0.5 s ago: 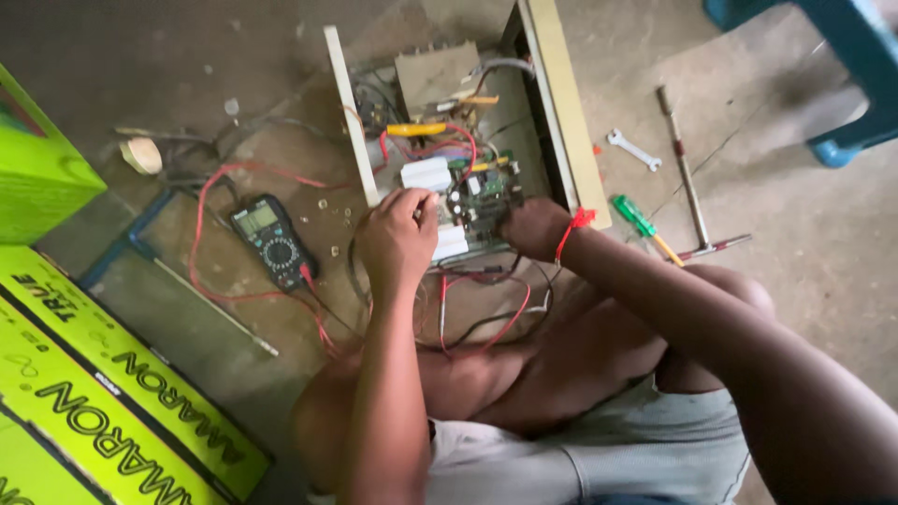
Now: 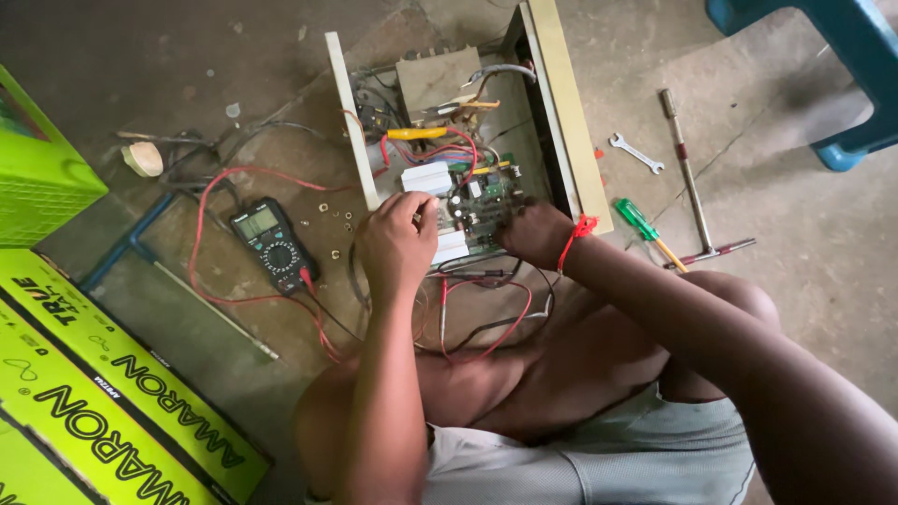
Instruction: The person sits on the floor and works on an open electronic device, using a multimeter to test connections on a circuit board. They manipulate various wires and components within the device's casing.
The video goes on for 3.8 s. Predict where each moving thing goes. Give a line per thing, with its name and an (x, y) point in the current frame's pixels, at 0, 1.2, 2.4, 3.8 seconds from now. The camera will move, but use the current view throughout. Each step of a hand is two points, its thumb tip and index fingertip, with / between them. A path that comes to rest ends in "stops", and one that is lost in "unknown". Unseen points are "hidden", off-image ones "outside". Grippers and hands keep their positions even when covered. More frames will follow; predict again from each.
green circuit board with silver heat sinks: (464, 209) (482, 195) stops
left hand: (433, 200)/(427, 203) (350, 192)/(361, 193) (352, 188)/(357, 181) (332, 139)/(320, 138)
right hand: (516, 242)/(516, 240) (591, 144)/(583, 135) (672, 200)/(658, 197) (574, 174)/(572, 172)

